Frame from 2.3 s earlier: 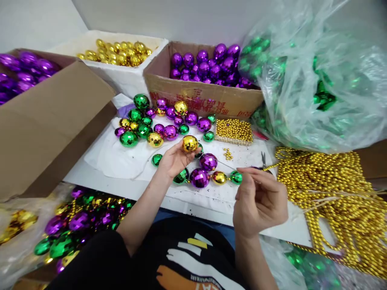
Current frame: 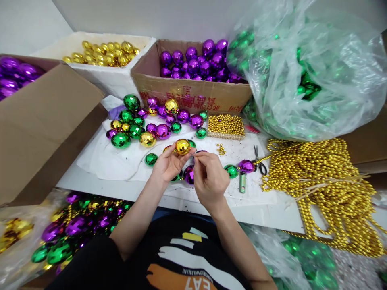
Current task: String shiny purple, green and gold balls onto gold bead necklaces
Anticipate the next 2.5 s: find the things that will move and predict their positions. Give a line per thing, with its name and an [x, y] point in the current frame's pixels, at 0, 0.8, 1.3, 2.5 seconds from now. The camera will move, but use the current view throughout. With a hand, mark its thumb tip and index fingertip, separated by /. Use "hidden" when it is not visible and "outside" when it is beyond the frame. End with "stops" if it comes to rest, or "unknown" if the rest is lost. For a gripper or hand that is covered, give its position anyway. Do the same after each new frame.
long threading needle: [193, 155] [192, 155] [188, 117] [332, 99]
faceted gold ball: [183, 147] [186, 148] [206, 143] hidden
left hand: [174, 144]/[184, 140] [177, 145]/[188, 142] [202, 124]/[207, 128] [211, 157]/[213, 154]
right hand: [197, 160]/[192, 161] [195, 160]/[190, 159] [212, 149]/[208, 149] [278, 139]/[272, 144]

